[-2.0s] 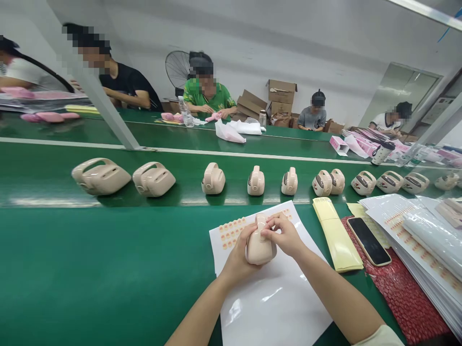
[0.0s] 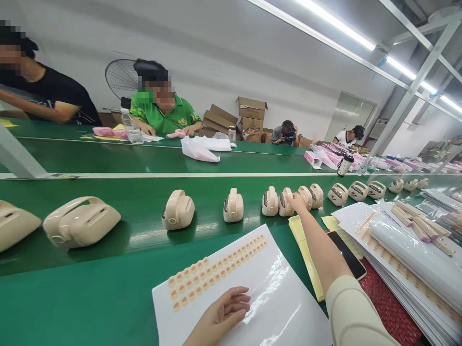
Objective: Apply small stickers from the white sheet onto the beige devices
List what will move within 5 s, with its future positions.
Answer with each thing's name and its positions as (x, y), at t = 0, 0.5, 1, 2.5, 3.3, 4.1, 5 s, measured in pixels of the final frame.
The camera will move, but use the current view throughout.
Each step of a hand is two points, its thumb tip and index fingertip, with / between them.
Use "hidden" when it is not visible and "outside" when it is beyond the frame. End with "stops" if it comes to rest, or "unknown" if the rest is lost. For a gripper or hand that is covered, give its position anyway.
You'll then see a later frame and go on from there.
beige device with handle: (287, 202) (294, 209) stops
beige device with handle: (316, 195) (318, 196) (238, 271) (212, 302) (215, 296) (202, 285) (139, 290)
left hand: (246, 310)/(249, 295) (245, 307)/(249, 291) (190, 329)/(223, 266) unknown
right hand: (286, 195)/(288, 201) (311, 197)/(309, 198) (262, 249)/(266, 259) (232, 278)/(239, 279) (236, 279)/(239, 283) (304, 216)/(303, 217) (198, 251)/(202, 257)

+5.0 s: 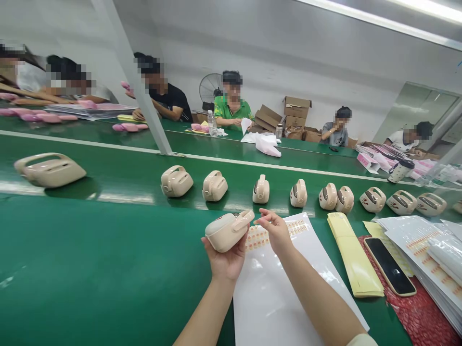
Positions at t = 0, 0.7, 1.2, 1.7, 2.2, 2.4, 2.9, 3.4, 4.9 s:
beige device with handle: (229, 232) (240, 233) (231, 232) (243, 233) (268, 247) (269, 247) (271, 248) (275, 253) (248, 241)
left hand: (206, 237)/(223, 218) (219, 235)/(232, 221) (212, 240)/(227, 218) (230, 238)/(235, 222) (272, 263)/(264, 232) (271, 263)/(265, 233) (276, 267)/(268, 235) (278, 272)/(273, 240) (228, 244)/(237, 225)
right hand: (255, 221)/(257, 226) (251, 229)/(254, 232) (258, 218)/(259, 213) (268, 213)/(268, 216) (266, 236)/(271, 237) (267, 238)/(272, 239) (274, 241)/(271, 244) (274, 232)/(273, 221) (277, 241)/(274, 237)

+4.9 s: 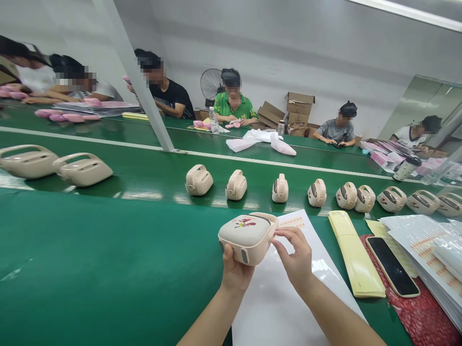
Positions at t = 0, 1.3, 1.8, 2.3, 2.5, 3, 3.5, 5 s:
beige device with handle: (247, 238) (247, 238) (256, 240) (257, 241) (258, 241) (259, 245) (256, 244) (288, 191)
beige device with handle: (346, 196) (346, 196) (346, 196) (346, 196) (346, 196) (346, 196) (346, 196) (363, 197)
left hand: (226, 242)/(237, 222) (223, 242)/(231, 222) (230, 239)/(243, 224) (231, 240)/(245, 225) (232, 240)/(246, 226) (236, 242)/(251, 227) (228, 246)/(246, 226) unknown
right hand: (276, 239)/(274, 235) (276, 239)/(283, 242) (274, 237)/(278, 240) (273, 239)/(277, 242) (273, 239)/(277, 243) (271, 239)/(269, 226) (280, 228)/(278, 233) (360, 189)/(361, 192)

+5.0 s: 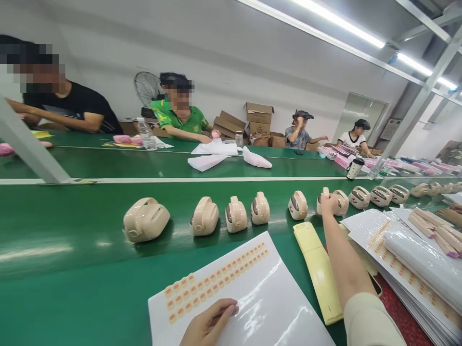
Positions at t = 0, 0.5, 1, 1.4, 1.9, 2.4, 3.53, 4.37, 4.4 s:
beige device with handle: (326, 201) (91, 292) outside stops
beige device with handle: (298, 206) (298, 206) (298, 206) (303, 203) (142, 232) (72, 311) stops
beige device with handle: (260, 209) (260, 209) (260, 209) (260, 209) (260, 209) (260, 209) (224, 320) (220, 316) (220, 316)
right hand: (322, 192)/(323, 195) (106, 304)/(140, 289) (165, 274)/(170, 252) (310, 199)/(311, 198) (183, 223)/(191, 226) (144, 261)/(157, 242) (258, 274)/(259, 287) (305, 211)/(305, 212) (303, 212)/(303, 214)

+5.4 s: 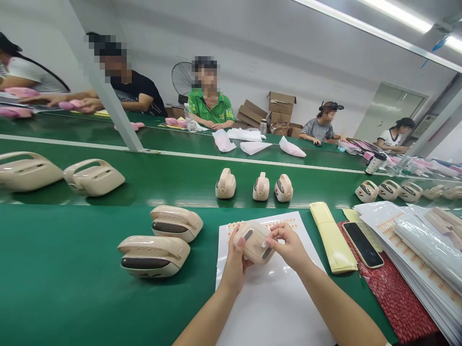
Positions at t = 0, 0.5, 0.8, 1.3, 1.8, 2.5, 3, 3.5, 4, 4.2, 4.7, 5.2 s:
beige device with handle: (254, 242) (253, 241) (248, 240) (219, 232) (215, 232) (226, 233) (226, 234) (211, 236) (231, 231) (252, 238) (258, 243) (258, 243)
right hand: (264, 241)/(266, 244) (264, 248)/(263, 251) (312, 202)/(310, 204) (293, 210)/(291, 204) (246, 219)/(245, 221) (239, 227)/(242, 235) (238, 233)/(240, 231) (248, 211)/(245, 208) (262, 198)/(261, 204) (260, 216)/(264, 219) (256, 234)/(261, 238) (261, 235)/(259, 239)

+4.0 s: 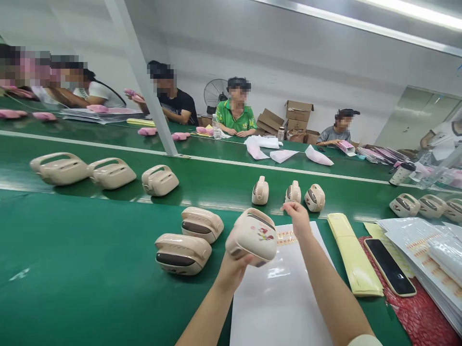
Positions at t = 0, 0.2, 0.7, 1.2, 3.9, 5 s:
beige device with handle: (252, 237) (273, 247) (282, 252) (281, 252) (374, 204) (374, 204)
beige device with handle: (293, 194) (293, 194) (293, 194) (293, 194) (274, 254) (275, 250)
left hand: (249, 254)/(239, 222) (277, 272)/(263, 230) (279, 278)/(272, 237) (279, 278)/(272, 237) (242, 252)/(255, 237) (254, 238)/(259, 233)
right hand: (280, 206)/(278, 211) (278, 225)/(282, 228) (274, 242)/(279, 247) (279, 244)/(276, 248) (291, 237)/(293, 238) (293, 235)/(295, 237)

